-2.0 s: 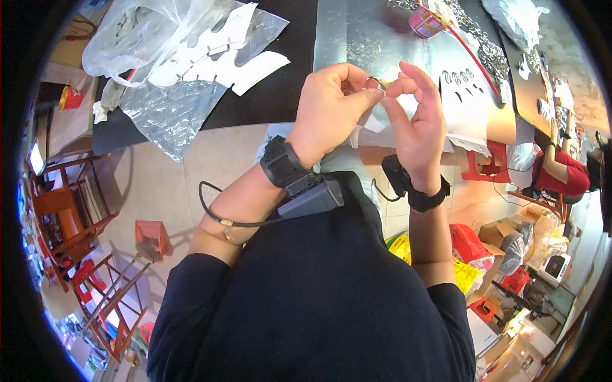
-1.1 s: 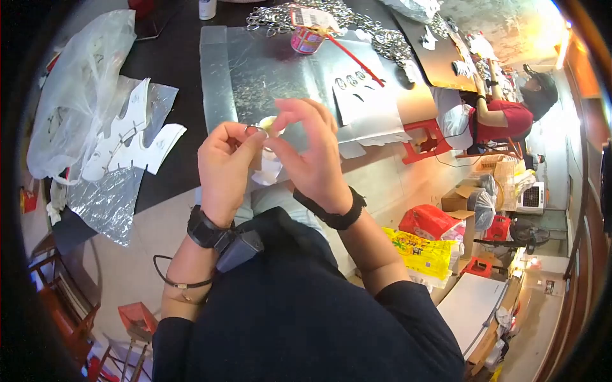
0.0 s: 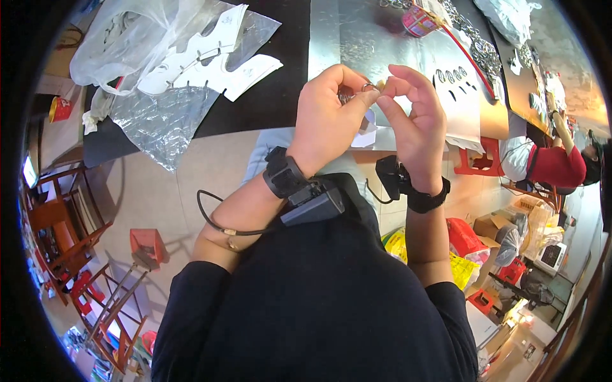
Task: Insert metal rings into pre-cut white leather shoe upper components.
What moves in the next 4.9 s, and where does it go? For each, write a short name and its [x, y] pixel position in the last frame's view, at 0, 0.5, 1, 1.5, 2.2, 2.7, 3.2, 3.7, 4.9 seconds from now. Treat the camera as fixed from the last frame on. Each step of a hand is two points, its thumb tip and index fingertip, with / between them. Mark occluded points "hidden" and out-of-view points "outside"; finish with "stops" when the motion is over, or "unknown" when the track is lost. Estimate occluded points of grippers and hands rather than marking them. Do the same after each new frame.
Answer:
small metal ring: [369, 90] [366, 87] [370, 92] [356, 94] [358, 99] [359, 102] [374, 97] [391, 94] [393, 90]
left hand: [374, 92]/[364, 90] [370, 89]/[363, 89] [374, 100]/[369, 95] [357, 102]/[354, 97] [357, 108]/[354, 104] [362, 109]/[358, 105] [370, 105]/[366, 95] [381, 103]/[375, 96] [386, 96]/[379, 94]
right hand: [381, 100]/[394, 71] [386, 104]/[403, 82] [380, 102]/[394, 77] [372, 100]/[389, 92] [372, 101]/[387, 93] [373, 103]/[383, 88] [383, 103]/[384, 100] [402, 102]/[404, 98] [401, 102]/[400, 97]

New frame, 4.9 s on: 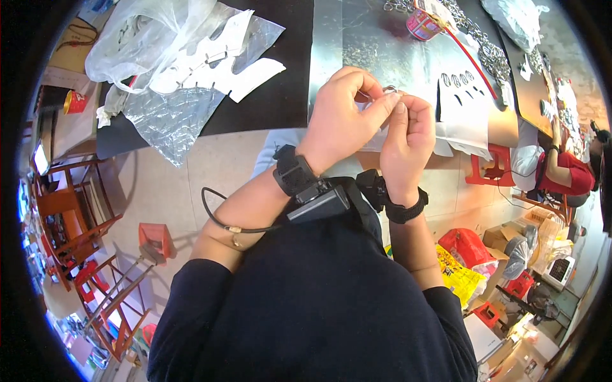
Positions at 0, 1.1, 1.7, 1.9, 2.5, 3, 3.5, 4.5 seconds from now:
small metal ring: [390, 92] [397, 92] [396, 98] [395, 104] [393, 105] [391, 113] [385, 113] [379, 111]
left hand: [383, 98]/[377, 96] [389, 101]/[385, 91] [376, 96]/[371, 90] [377, 101]/[372, 96] [372, 102]/[365, 96] [372, 102]/[374, 64] [366, 113]/[375, 97] [365, 111]/[365, 107]
right hand: [399, 104]/[397, 99] [405, 103]/[406, 97] [404, 109]/[403, 105] [404, 114]/[402, 110] [402, 113]/[399, 110] [403, 118]/[400, 118] [394, 120]/[391, 119] [387, 110]/[386, 109]

